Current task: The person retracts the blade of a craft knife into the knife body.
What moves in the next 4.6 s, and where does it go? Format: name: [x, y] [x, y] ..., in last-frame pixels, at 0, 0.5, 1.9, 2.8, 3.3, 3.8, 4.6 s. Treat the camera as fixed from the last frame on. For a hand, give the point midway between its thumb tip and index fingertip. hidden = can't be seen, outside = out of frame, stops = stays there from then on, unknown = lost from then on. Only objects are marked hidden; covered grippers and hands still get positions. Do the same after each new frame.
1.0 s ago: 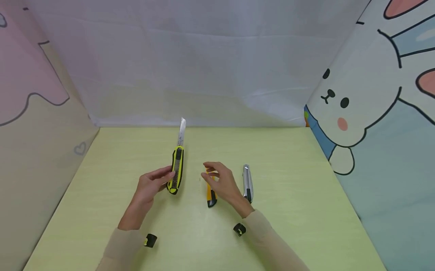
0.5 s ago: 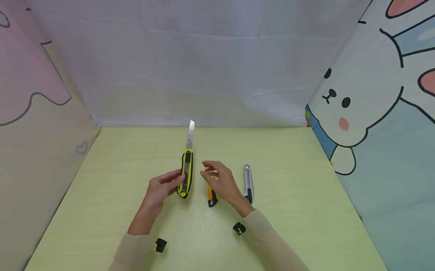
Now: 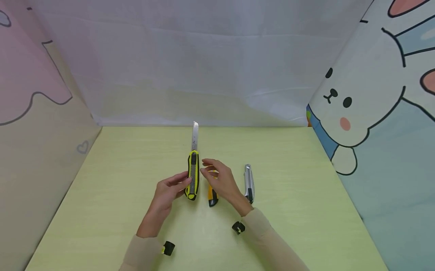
yellow and black craft knife: [193, 174] [198, 176] [205, 178] stops
left hand: [189, 176] [194, 179] [201, 182] stops

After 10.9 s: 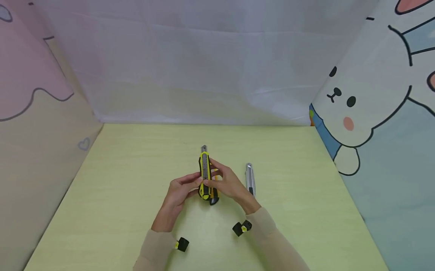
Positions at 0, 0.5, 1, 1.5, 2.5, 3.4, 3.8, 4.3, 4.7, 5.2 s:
yellow and black craft knife: [205, 175] [204, 175] [201, 174] [198, 173] [188, 176] [180, 181] [178, 184] stops
left hand: [200, 177] [199, 176] [197, 175] [193, 175] [183, 177] [176, 181] stops
right hand: [204, 169] [203, 169] [201, 169] [199, 168] [189, 171] [182, 178] [181, 181] stops

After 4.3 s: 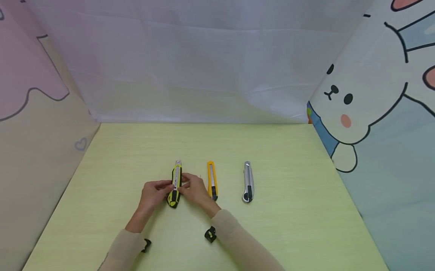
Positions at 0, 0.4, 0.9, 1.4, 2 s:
left hand: [171, 184] [172, 184] [171, 182] [174, 177] [176, 175]
right hand: [178, 182] [179, 182] [180, 181] [184, 178] [194, 174]

